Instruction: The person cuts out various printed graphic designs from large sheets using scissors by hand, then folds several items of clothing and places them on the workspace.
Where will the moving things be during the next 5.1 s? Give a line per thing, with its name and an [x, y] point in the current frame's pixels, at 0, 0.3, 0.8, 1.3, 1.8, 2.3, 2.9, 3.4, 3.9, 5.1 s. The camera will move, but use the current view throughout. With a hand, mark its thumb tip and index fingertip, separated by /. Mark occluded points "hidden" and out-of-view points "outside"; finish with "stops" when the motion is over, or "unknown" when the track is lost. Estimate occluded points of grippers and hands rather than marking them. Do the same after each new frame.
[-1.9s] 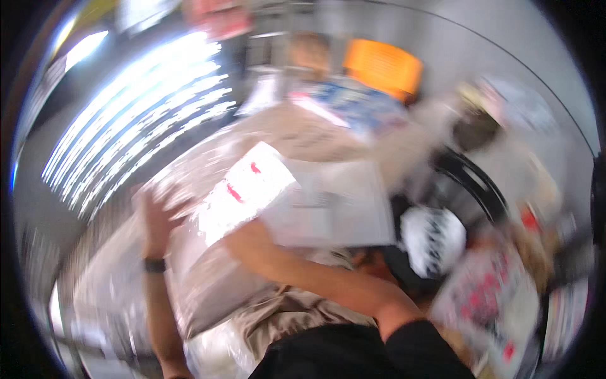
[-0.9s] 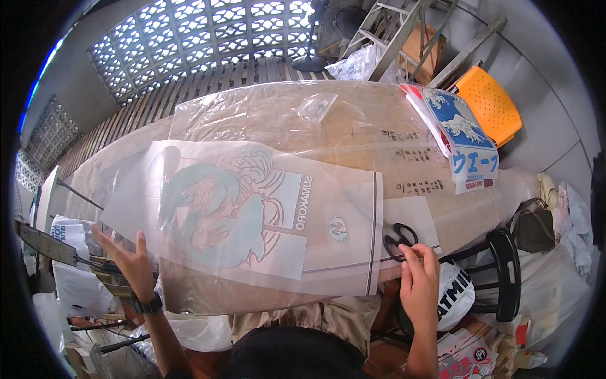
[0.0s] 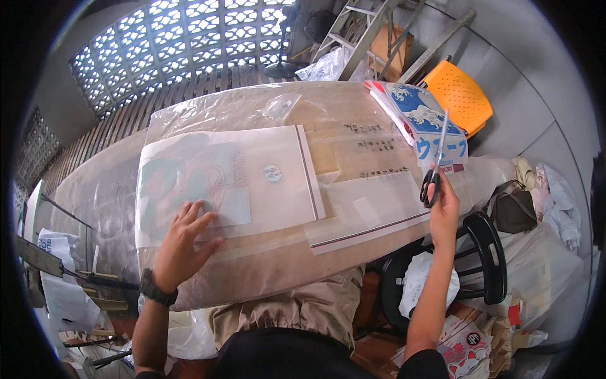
large dolphin print transfer sheet: [204, 182] [198, 191] [198, 191] [198, 191] [198, 191] [199, 201] [200, 238] hidden hidden hidden
black-handled scissors: [437, 169] [439, 191] [437, 223] [424, 191] [334, 272] [307, 313] [306, 320] [299, 322] [298, 322] [292, 306]
translucent offcut with dark stripe: [367, 210] [382, 202] [354, 259] [178, 320] hidden hidden hidden hidden hidden hidden
left hand: [216, 240]/[214, 214] [361, 260]/[368, 212] [307, 289]/[332, 271] [173, 338]/[169, 325] [132, 308]/[127, 301] [237, 228]/[227, 188] [266, 276]/[239, 230] unknown
right hand: [428, 184]/[431, 166] [430, 203]/[434, 187] [432, 231]/[441, 211] [414, 201]/[421, 184] [335, 305]/[323, 276] [314, 342]/[297, 319] [296, 343]/[296, 327] [288, 343]/[291, 329] [285, 346]/[292, 329] [285, 328]/[297, 293]

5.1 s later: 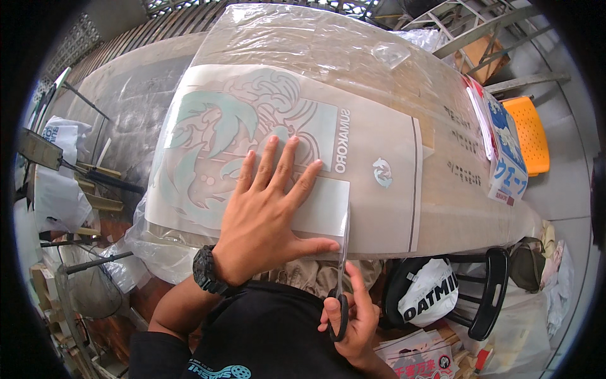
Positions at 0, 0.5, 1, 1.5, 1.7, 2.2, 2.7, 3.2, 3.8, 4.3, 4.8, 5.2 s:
large dolphin print transfer sheet: hidden [251, 154] [248, 155] [247, 150] [243, 151] [245, 152] [298, 130] [253, 127] [237, 156] [238, 160] [236, 165] [239, 182]
black-handled scissors: [340, 277] [343, 263] [347, 246] [353, 208] [353, 180] [388, 185] [473, 192] [334, 290] [315, 285] [318, 274] [317, 272] [319, 265]
right hand: [325, 301]/[346, 262] [328, 287]/[349, 249] [334, 268]/[352, 233] [340, 222]/[354, 198] [342, 187]/[353, 169] [395, 205]/[404, 167] [467, 212]/[476, 194] [329, 328]/[318, 295] [302, 313]/[301, 283] [301, 300]/[306, 277] [305, 299]/[316, 262] [303, 291]/[316, 256]

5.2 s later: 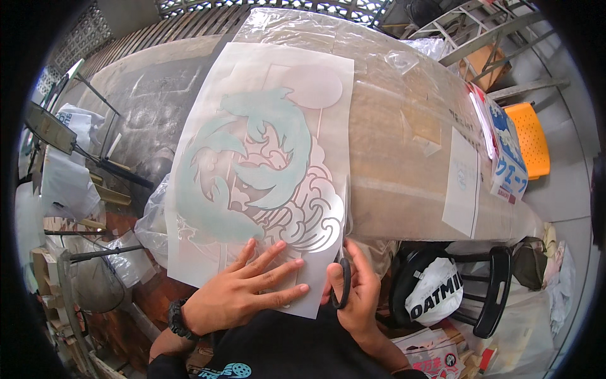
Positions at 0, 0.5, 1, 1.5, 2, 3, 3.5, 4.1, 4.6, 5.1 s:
large dolphin print transfer sheet: [262, 171] [254, 181] [263, 169] [256, 157] [256, 148] [227, 117] [258, 93] [258, 100] [278, 108] [278, 108]
black-handled scissors: [342, 244] [343, 240] [343, 230] [346, 194] [349, 154] [380, 146] [448, 170] [384, 157] [470, 139] [519, 222]
thin translucent trimmed strip: hidden [355, 207] [355, 207] [355, 207] [355, 207] [355, 207] [355, 207] [355, 207] [291, 150] [227, 99]
left hand: [263, 302]/[308, 289] [307, 245]/[315, 204] [320, 229]/[324, 189] [320, 231]/[326, 192] [322, 237]/[325, 197] [270, 198]/[275, 172] [243, 168]/[252, 140] [298, 160]/[290, 121] [393, 197]/[398, 173] [203, 135]/[201, 123]
right hand: [329, 267]/[337, 238] [328, 260]/[345, 228] [329, 248]/[344, 219] [333, 205]/[345, 187] [335, 156]/[346, 149] [390, 165]/[389, 139] [419, 197]/[441, 172] [391, 180]/[390, 155] [446, 158]/[465, 134] [493, 220]/[510, 202]

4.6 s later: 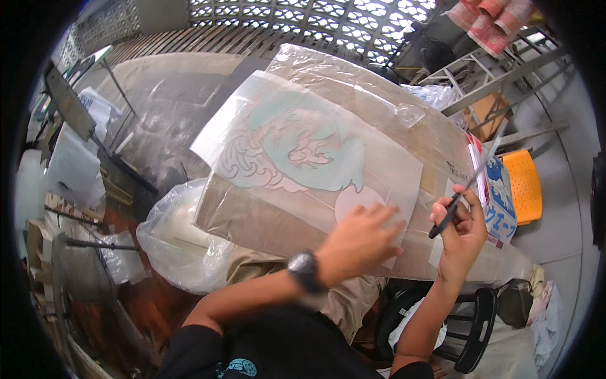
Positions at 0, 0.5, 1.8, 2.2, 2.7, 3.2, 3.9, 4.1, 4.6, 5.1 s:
large dolphin print transfer sheet: [301, 152] [301, 152] [306, 172] [308, 172] [307, 173] [304, 174] [303, 175] [305, 173] [303, 172] [305, 167]
black-handled scissors: [459, 194] [499, 266] [354, 291] [350, 290] [349, 292] [350, 292] [353, 296] [353, 295] [357, 284] [361, 264]
thin translucent trimmed strip: [306, 191] [252, 134] hidden hidden hidden hidden hidden hidden hidden hidden
left hand: [387, 240]/[394, 219] [228, 161]/[229, 151] [349, 242]/[341, 196] [347, 240]/[338, 197] [350, 245]/[339, 198] [350, 254]/[341, 196] [350, 249]/[351, 201] [350, 250]/[351, 201] [350, 252]/[352, 202] [345, 255]/[350, 204]
right hand: [437, 210]/[456, 189] [475, 263]/[492, 248] [343, 306]/[338, 296] [340, 307]/[333, 296] [335, 310]/[334, 296] [338, 309]/[353, 282] [337, 317]/[355, 287] [337, 316]/[355, 286] [342, 302]/[359, 275] [353, 277]/[363, 257]

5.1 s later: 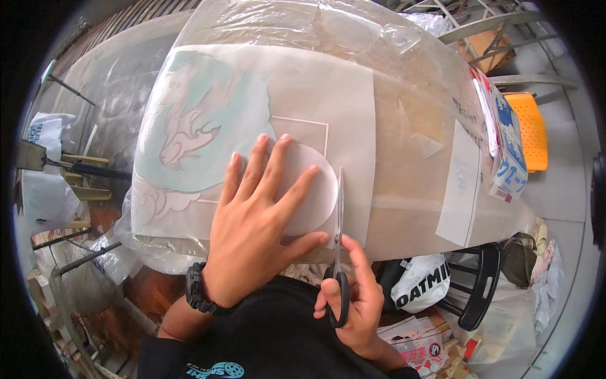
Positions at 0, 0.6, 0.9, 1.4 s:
black-handled scissors: [337, 254] [341, 208] [343, 183] [359, 82]
right hand: [324, 280]/[341, 237] [326, 225]/[342, 193] [329, 196]/[342, 170] [347, 81]/[358, 78]

